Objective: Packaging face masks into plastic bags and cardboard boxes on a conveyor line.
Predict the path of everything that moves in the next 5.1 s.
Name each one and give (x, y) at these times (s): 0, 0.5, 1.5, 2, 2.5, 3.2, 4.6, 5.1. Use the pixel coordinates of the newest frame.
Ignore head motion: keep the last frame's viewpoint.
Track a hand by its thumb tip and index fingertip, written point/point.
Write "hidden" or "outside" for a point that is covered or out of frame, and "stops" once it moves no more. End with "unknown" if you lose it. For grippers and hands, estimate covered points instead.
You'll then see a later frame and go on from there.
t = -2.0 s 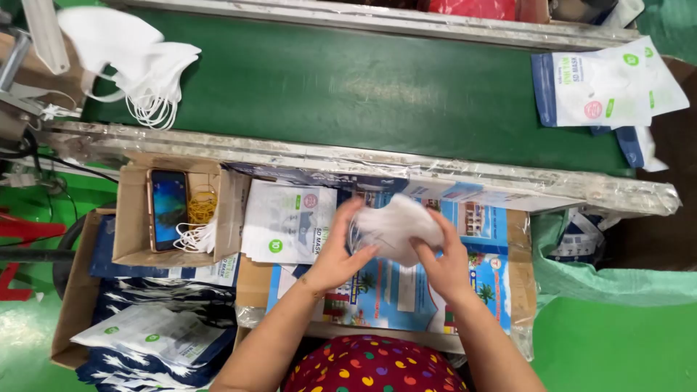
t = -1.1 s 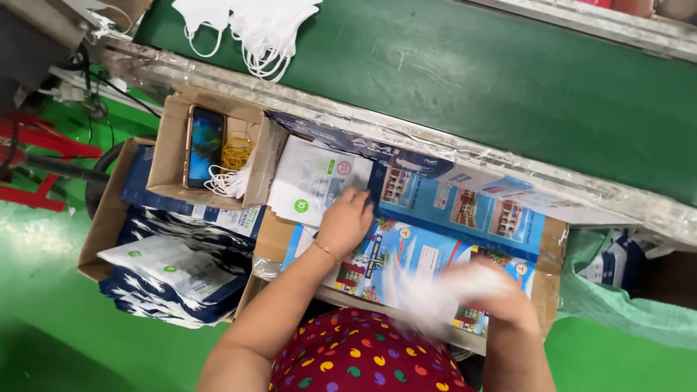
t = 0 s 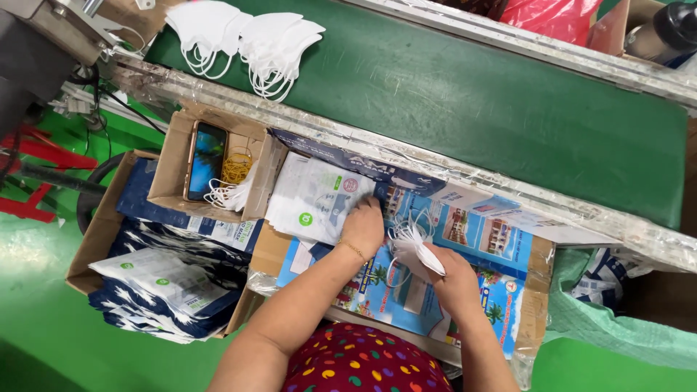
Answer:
stack of white face masks: (417, 253) (403, 246) hidden hidden hidden hidden hidden hidden
stack of white face masks: (277, 46) (277, 46) (277, 46) (277, 46) (277, 46) (336, 39) (449, 256) (387, 315)
white and navy mask bag: (325, 200) (365, 207) (385, 277) (382, 282) (484, 227) (663, 131) hidden hidden
white and navy mask bag: hidden (318, 202) (318, 202) (318, 202) (318, 202) (318, 202) (332, 206) (344, 207)
left hand: (374, 217)/(368, 199) (393, 244)/(386, 234) (403, 263)/(393, 250) (401, 265)/(400, 256) (339, 171)/(333, 150) (326, 73)/(324, 52) (366, 227)/(368, 218) (380, 221)/(373, 222)
right hand: (424, 264)/(423, 245) (406, 254)/(408, 244) (411, 278)/(405, 266) (421, 260)/(415, 250) unknown

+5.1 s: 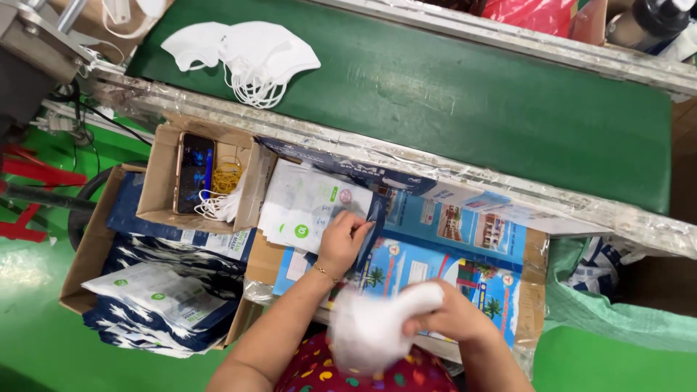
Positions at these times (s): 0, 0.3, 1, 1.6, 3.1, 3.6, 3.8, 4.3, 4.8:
stack of white face masks: (381, 321) (381, 256) (395, 261) hidden hidden hidden hidden hidden hidden
stack of white face masks: (267, 56) (267, 56) (267, 56) (267, 56) (412, 228) (406, 250) (410, 262) (440, 256) (382, 307)
white and navy mask bag: (332, 216) (353, 214) (365, 283) (365, 279) (650, 138) stops
white and navy mask bag: hidden (312, 213) (312, 213) (312, 213) (312, 213) (312, 213) (312, 213) (319, 220) (333, 220)
left hand: (370, 227)/(363, 228) (378, 249)/(375, 244) (380, 262)/(376, 245) (377, 262)/(373, 253) (383, 254)/(386, 199) (391, 262)/(404, 225) (385, 267)/(402, 234) (362, 242)/(357, 225) (367, 228)/(357, 229)
right hand: (406, 306)/(402, 292) (387, 259)/(396, 245) (397, 282)/(391, 268) (396, 280)/(391, 266) (421, 252)/(424, 236) (395, 266)/(404, 241) (404, 269)/(403, 249) (445, 264)/(440, 258) (392, 295)/(390, 278)

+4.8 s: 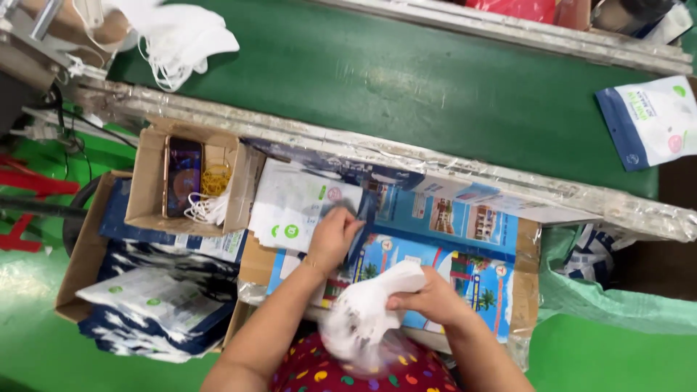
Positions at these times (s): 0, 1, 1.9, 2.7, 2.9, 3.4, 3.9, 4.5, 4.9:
stack of white face masks: (372, 305) (397, 243) hidden hidden hidden hidden hidden hidden hidden
stack of white face masks: (187, 39) (187, 39) (187, 39) (258, 37) (347, 110) (403, 250) (401, 257) (475, 311) (413, 243)
white and navy mask bag: (325, 218) (362, 279) (365, 280) (614, 110) stops
left hand: (362, 224)/(353, 225) (370, 254)/(367, 236) (371, 252)/(374, 247) (264, 70)/(257, 57) (330, 139)/(338, 126) (390, 273)/(394, 207) (385, 260)/(393, 225) (350, 234)/(346, 230) (349, 217)/(346, 209)
right hand: (388, 291)/(386, 273) (401, 275)/(392, 264) (392, 271)/(397, 270) (431, 241)/(428, 234) (428, 240)/(420, 225) (400, 264)/(423, 226) (400, 263)/(409, 230) (453, 270)/(449, 261) (421, 261)/(419, 244)

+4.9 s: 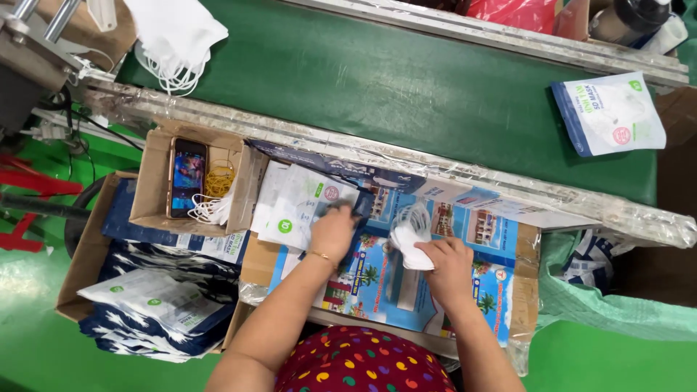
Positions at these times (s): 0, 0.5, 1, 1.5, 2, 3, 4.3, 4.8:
stack of white face masks: (413, 242) (413, 236) (395, 252) hidden hidden hidden hidden hidden
stack of white face masks: (180, 39) (180, 39) (180, 39) (180, 39) (180, 39) (356, 121) (440, 233) (378, 258)
white and navy mask bag: (314, 209) (348, 216) (369, 274) (366, 280) (367, 276) (665, 119) hidden hidden
white and navy mask bag: hidden (316, 213) (316, 213) (316, 213) (316, 213) (316, 213) (321, 214) (344, 214)
left hand: (349, 217)/(345, 209) (372, 245)/(362, 245) (372, 256)/(370, 231) (383, 262)/(374, 253) (371, 249)/(370, 246) (334, 139)/(339, 129) (354, 241)/(353, 230) (373, 244)/(366, 242)
right hand: (420, 262)/(418, 245) (395, 241)/(400, 235) (394, 270)/(391, 257) (403, 265)/(400, 252) (396, 265)/(401, 264) (439, 231)/(436, 222) (438, 256)/(442, 236) (394, 262)/(399, 243)

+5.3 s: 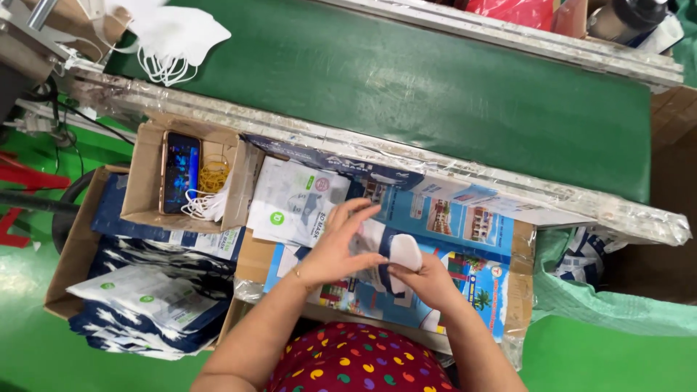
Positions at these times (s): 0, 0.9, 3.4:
white and navy mask bag: (376, 256) (352, 285) (588, 117)
left hand: (381, 251)/(378, 226) (370, 261)/(366, 246) unknown
right hand: (391, 272)/(389, 263) (382, 281)/(383, 271) (408, 242)/(409, 236)

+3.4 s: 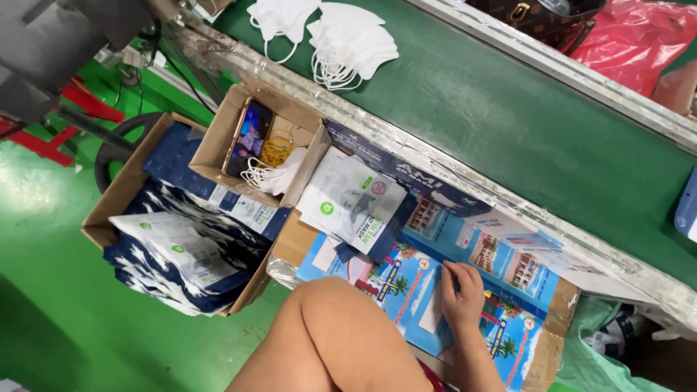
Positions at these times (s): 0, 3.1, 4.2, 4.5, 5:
stack of white face masks: (351, 41) (351, 41) (519, 255) (512, 259) (487, 259)
right hand: (444, 270)/(447, 264) (440, 268)/(443, 262) (473, 271)/(469, 244) (445, 288)/(476, 256) (423, 288)/(447, 259)

